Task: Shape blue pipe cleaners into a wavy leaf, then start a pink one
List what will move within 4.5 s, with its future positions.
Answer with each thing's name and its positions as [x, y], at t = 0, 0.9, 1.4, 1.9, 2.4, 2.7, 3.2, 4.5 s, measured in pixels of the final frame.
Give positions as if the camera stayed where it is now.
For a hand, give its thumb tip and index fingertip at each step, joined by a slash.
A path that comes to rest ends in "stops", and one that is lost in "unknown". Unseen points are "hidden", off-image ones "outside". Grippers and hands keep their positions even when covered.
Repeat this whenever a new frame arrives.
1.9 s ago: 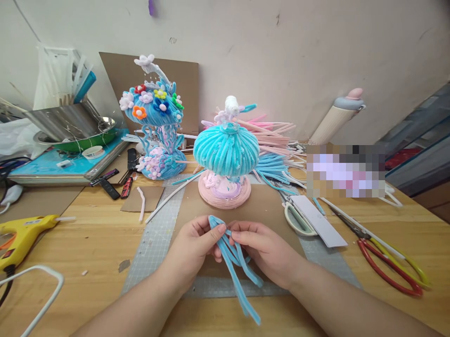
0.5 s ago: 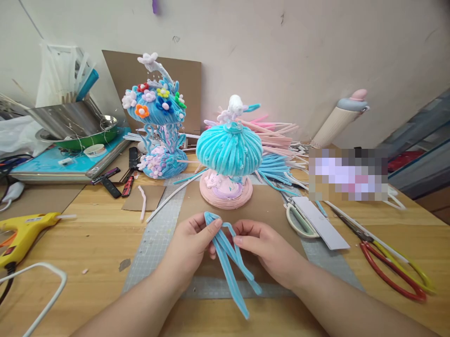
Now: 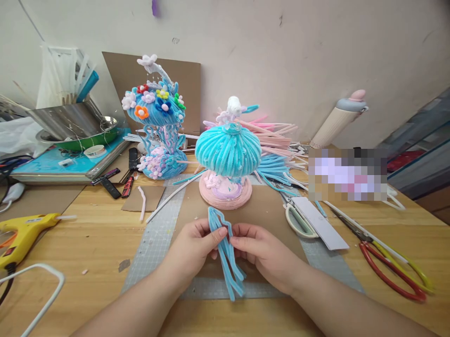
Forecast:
bundle of blue pipe cleaners: [226, 253] [229, 255] [227, 254] [228, 253] [230, 256] [228, 256] [229, 252] [232, 266]
right hand: [231, 238]/[226, 244] [231, 245]/[222, 249] [228, 246]/[224, 243] [231, 245]/[230, 245] [231, 247]/[233, 244] [229, 245]/[228, 246] [234, 232]/[230, 245] [233, 242]/[229, 244]

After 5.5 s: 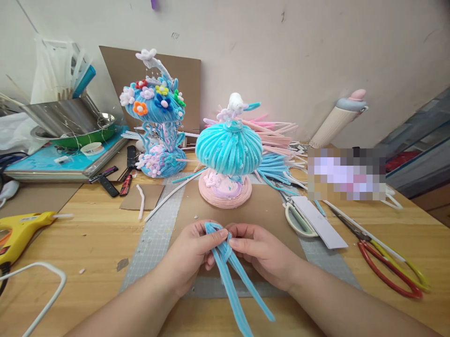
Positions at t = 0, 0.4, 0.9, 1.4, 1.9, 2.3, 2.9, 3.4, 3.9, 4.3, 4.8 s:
bundle of blue pipe cleaners: [230, 266] [229, 253] [228, 249] [227, 248] [226, 252] [227, 251] [229, 250] [228, 253] [229, 254] [228, 256] [230, 260]
left hand: [229, 228]/[225, 245] [229, 225]/[230, 230] [230, 226]/[232, 236] [227, 225]/[226, 221] [229, 229]/[225, 231] [231, 231]/[229, 229] [232, 230]/[228, 233] [232, 231]/[229, 233] [233, 231]/[231, 236] [235, 234]/[231, 240] [231, 230]/[228, 238]
right hand: [233, 241]/[230, 246] [231, 237]/[232, 235] [237, 224]/[238, 226] [229, 233]/[229, 238] [227, 238]/[227, 245] [227, 234]/[223, 240] [230, 234]/[228, 241] [233, 236]/[231, 246] [236, 235]/[234, 251] [235, 239]/[237, 254] [233, 240]/[236, 253]

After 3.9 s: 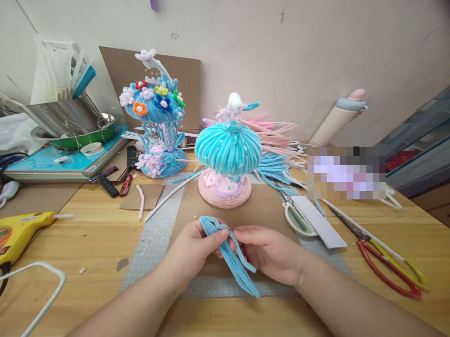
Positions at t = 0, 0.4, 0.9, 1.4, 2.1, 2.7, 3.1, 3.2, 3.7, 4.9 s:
left hand: [232, 230]/[231, 236] [234, 234]/[230, 239] [231, 230]/[227, 238] [231, 230]/[228, 239] [233, 231]/[228, 238] [231, 232]/[228, 234] [230, 231]/[226, 239] [230, 231]/[226, 238] [228, 229]/[225, 236] [225, 224]/[223, 230]
right hand: [235, 234]/[233, 250] [234, 239]/[236, 253] [232, 240]/[236, 253] [233, 241]/[234, 252] [230, 245]/[229, 250] [232, 238]/[231, 243] [232, 243]/[227, 250] [232, 244]/[227, 249] [232, 242]/[229, 243] [229, 239]/[229, 241]

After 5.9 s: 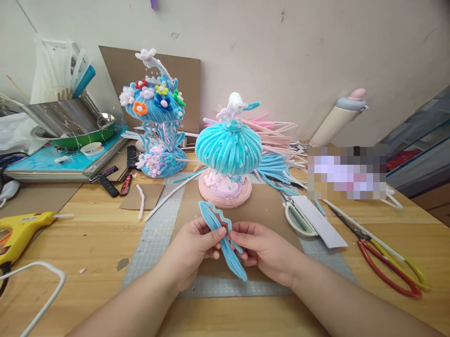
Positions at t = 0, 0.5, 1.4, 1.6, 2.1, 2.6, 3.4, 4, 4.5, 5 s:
left hand: [229, 228]/[229, 227] [232, 231]/[232, 237] [233, 232]/[230, 240] [235, 232]/[232, 239] [234, 232]/[233, 240] [237, 235]/[235, 242] [231, 229]/[229, 238] [226, 224]/[226, 233] [226, 225]/[226, 234] [229, 226]/[225, 232]
right hand: [229, 234]/[228, 242] [230, 241]/[227, 251] [228, 247]/[223, 249] [229, 245]/[223, 249] [232, 240]/[224, 250] [234, 245]/[231, 250] [233, 242]/[234, 249] [233, 240]/[230, 239] [230, 236]/[227, 239] [228, 235]/[230, 237]

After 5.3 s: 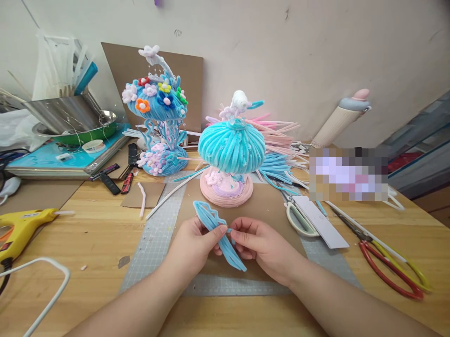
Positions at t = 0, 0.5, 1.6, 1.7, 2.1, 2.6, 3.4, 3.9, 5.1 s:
bundle of blue pipe cleaners: [221, 237] [222, 238] [220, 237] [220, 237] [222, 238] [222, 239] [234, 229] [234, 269] [237, 273]
left hand: [230, 226]/[226, 233] [233, 229]/[230, 235] [230, 225]/[227, 232] [230, 225]/[228, 232] [231, 226]/[228, 233] [232, 226]/[228, 233] [203, 202]/[210, 192] [226, 221]/[225, 224] [233, 228]/[225, 234]
right hand: [232, 232]/[234, 237] [233, 230]/[236, 235] [231, 244]/[231, 251] [231, 245]/[228, 252] [231, 247]/[222, 252] [232, 248]/[225, 252] [240, 238]/[235, 252] [237, 227]/[219, 251] [228, 246]/[232, 246]

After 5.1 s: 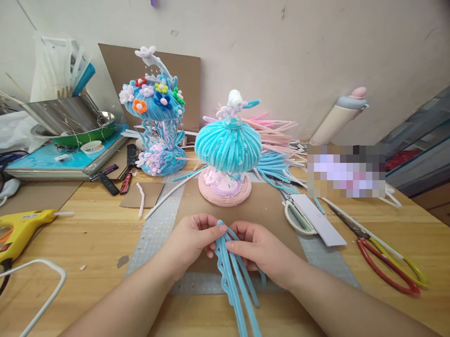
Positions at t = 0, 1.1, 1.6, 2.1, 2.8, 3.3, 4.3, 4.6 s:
left hand: [230, 226]/[223, 233] [226, 222]/[222, 227] [232, 235]/[229, 232] [228, 226]/[223, 230] [223, 219]/[226, 228] [227, 225]/[224, 234] stops
right hand: [225, 244]/[229, 244] [228, 240]/[225, 242] [228, 247]/[221, 251] [228, 232]/[230, 239] [231, 233]/[229, 236] [231, 236]/[229, 239] [231, 240]/[230, 236] [229, 240]/[231, 237]

